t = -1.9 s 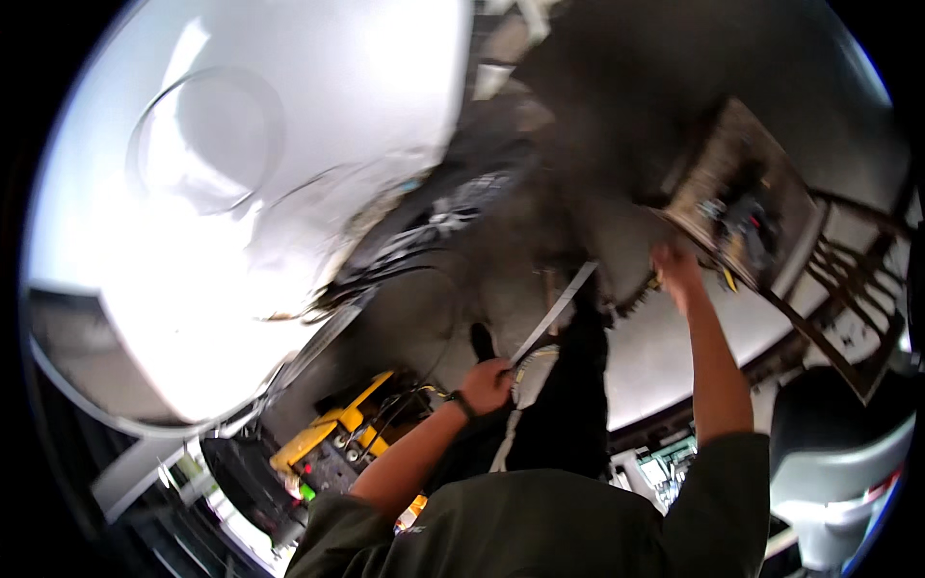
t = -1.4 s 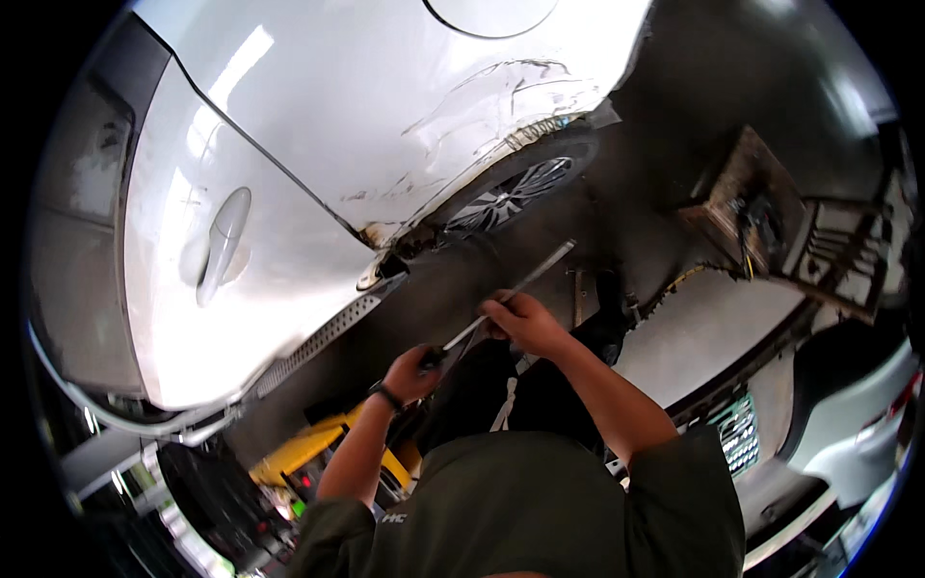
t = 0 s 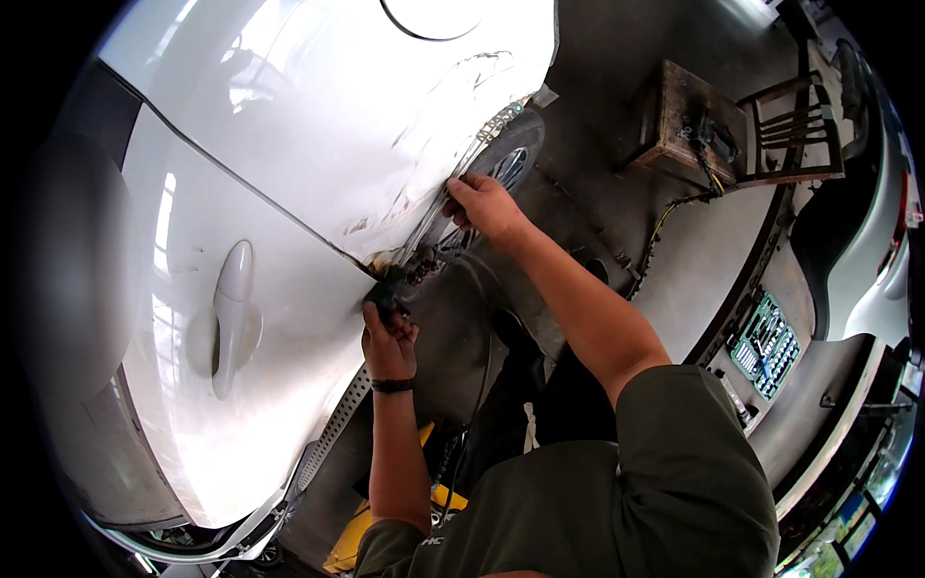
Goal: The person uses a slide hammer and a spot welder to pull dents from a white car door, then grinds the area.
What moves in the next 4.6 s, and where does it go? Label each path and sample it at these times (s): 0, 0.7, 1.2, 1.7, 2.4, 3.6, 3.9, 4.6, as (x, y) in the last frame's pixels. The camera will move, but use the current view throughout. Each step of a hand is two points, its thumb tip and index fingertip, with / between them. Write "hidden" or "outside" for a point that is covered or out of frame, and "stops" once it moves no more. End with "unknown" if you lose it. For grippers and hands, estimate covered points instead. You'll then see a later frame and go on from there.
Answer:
long green-handled screwdriver: (419, 238) (413, 242) (535, 240) (605, 100) (573, 110) (535, 129) (524, 139) (518, 149)
left hand: (366, 304)/(390, 311) (354, 320)/(378, 324) (504, 336)/(505, 327) (257, 61)/(216, 25) (272, 35)/(213, 16) stops
right hand: (450, 182)/(444, 196) (438, 195)/(436, 210) (501, 326)/(490, 303) (675, 78)/(653, 69) (626, 65)/(606, 63) (579, 73)/(563, 62) (572, 80)/(557, 69) (569, 86)/(551, 75)

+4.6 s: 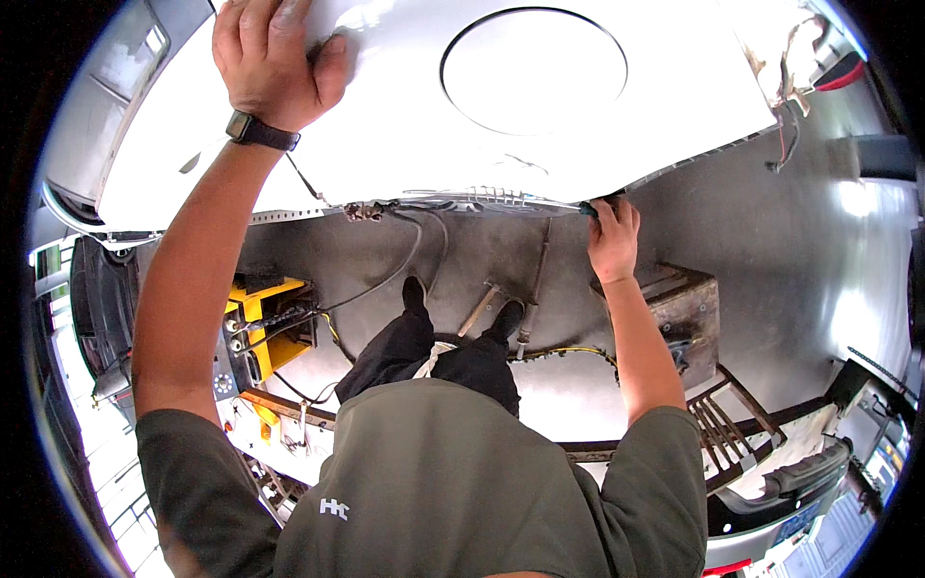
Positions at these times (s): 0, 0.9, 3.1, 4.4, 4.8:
rusty metal slide hammer: (535, 293) (535, 293) (562, 337) (501, 352) (491, 356)
left hand: (332, 26)/outside (339, 24)/outside (299, 37)/outside (483, 441)/(504, 443) (476, 432)/(499, 436)
right hand: (598, 221)/(597, 200) (590, 220)/(591, 200) (535, 329)/(536, 335) (475, 359)/(497, 375) (466, 352)/(488, 366)

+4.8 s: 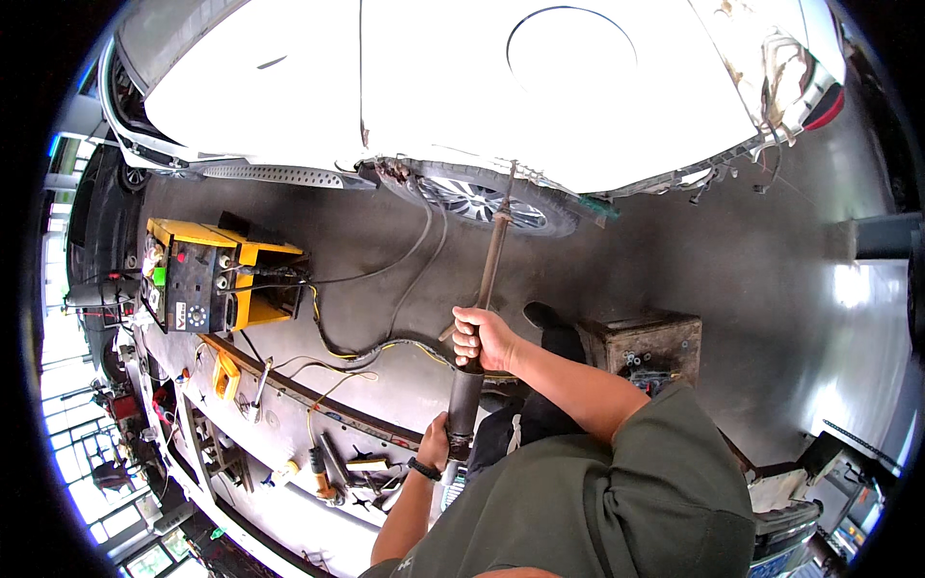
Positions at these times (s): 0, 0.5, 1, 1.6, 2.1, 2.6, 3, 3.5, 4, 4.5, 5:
rusty metal slide hammer: (480, 318) (480, 348) (483, 351) (469, 394) (472, 391) (477, 355) (483, 350) (481, 399) (459, 416) (480, 357) (490, 361)
left hand: (441, 414)/(464, 425) (420, 454)/(449, 439) (470, 497)/(462, 492) (463, 507)/(456, 500) (469, 493)/(472, 494) (455, 501)/(451, 493) (467, 501)/(458, 493) (475, 511)/(466, 505) (463, 505)/(457, 497) (468, 505)/(463, 484) (480, 504)/(472, 497)
right hand: (455, 312)/(473, 331) (447, 373)/(449, 379) (467, 344)/(455, 332) (507, 179)/(499, 197) (490, 327)/(476, 344) (448, 385)/(442, 382) (462, 344)/(454, 342) (508, 186)/(502, 198) (495, 180)/(491, 203) (450, 380)/(446, 388) (465, 375)/(456, 359)

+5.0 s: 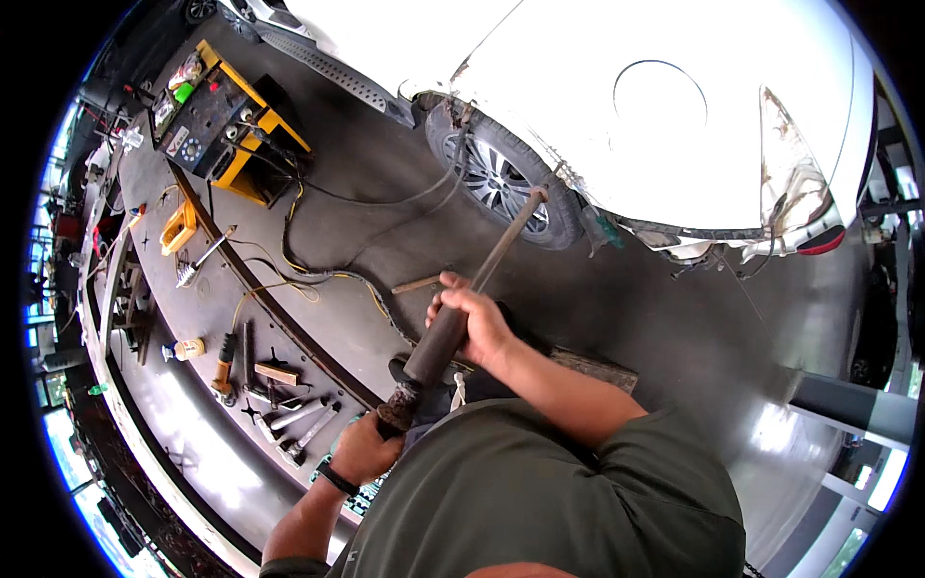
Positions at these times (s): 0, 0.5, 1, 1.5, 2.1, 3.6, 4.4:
rusty metal slide hammer: (467, 301) (448, 335) (446, 333) (477, 296) (481, 298) (473, 293) (601, 246)
left hand: (400, 436)/(391, 427) (410, 440)/(399, 437) (407, 435)/(402, 434) (416, 439)/(410, 430) (422, 446)/(410, 438) (415, 423)/(412, 411) (413, 220)/(419, 219)
right hand: (448, 295)/(441, 282) (545, 166)/(537, 178) (541, 162)/(534, 174) (447, 310)/(444, 305) (488, 247)/(480, 252) (437, 312)/(431, 319) (564, 225)/(560, 245)

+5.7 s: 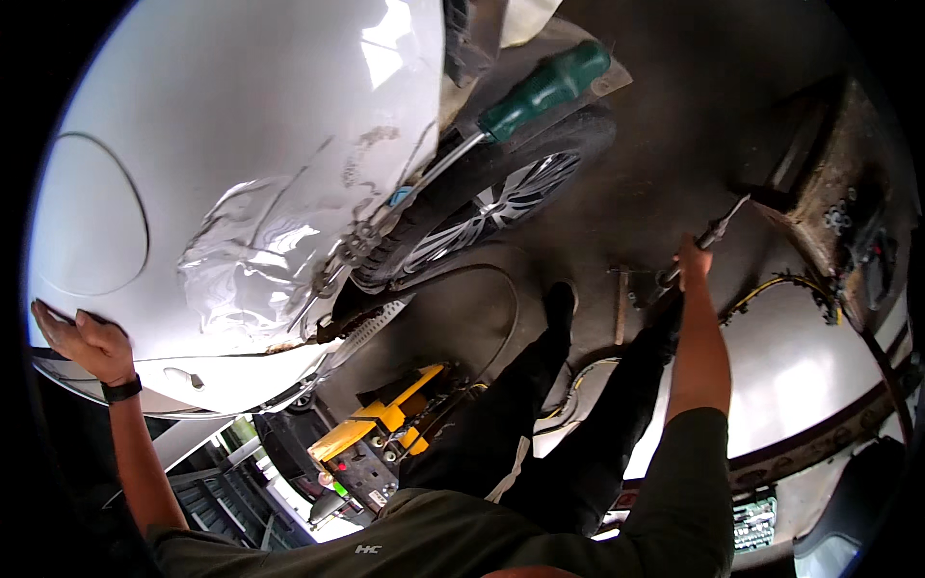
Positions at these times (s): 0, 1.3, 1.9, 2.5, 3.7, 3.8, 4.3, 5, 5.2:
long green-handled screwdriver: (448, 159) (448, 159) (458, 186) (535, 137) (631, 324) (623, 336) (444, 411) (397, 388) (389, 383)
rusty metal slide hammer: (697, 257) (561, 331) stops
right hand: (685, 234)/(683, 243) (485, 181)/(466, 180) (465, 174)/(468, 178) (550, 118)/(561, 145) (582, 348)/(576, 332) (555, 363)/(550, 346) (468, 225)/(503, 223) (426, 204)/(463, 219) (443, 185)/(456, 225)

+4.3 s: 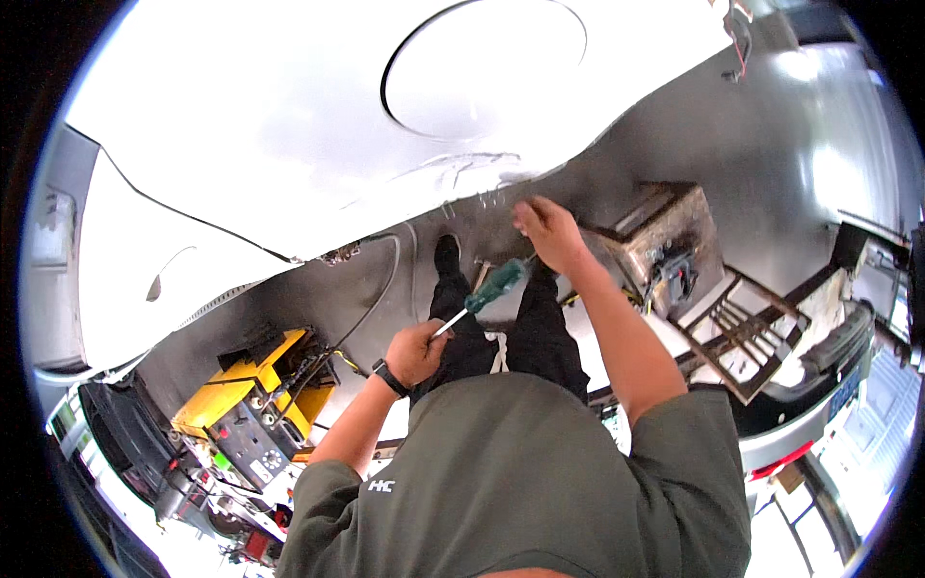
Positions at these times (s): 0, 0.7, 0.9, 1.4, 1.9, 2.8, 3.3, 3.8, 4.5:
long green-handled screwdriver: (462, 312) (412, 302) (408, 297) (417, 296) (428, 294) (429, 292) (449, 297) (459, 296) (461, 298)
left hand: (446, 332)/(447, 332) (390, 316)/(391, 317) (390, 314)/(392, 316) (401, 316)/(404, 317) (402, 313)/(405, 314) (406, 311)/(407, 311) (417, 314)/(420, 314) (424, 315)/(423, 314) (427, 316)/(425, 316)
right hand: (520, 209)/(520, 212) (500, 191)/(502, 203) (505, 184)/(494, 205) (497, 192)/(504, 196) (502, 191)/(509, 201) (506, 191)/(499, 206) (498, 198)/(506, 205) (499, 197)/(509, 204) (498, 199)/(503, 213)

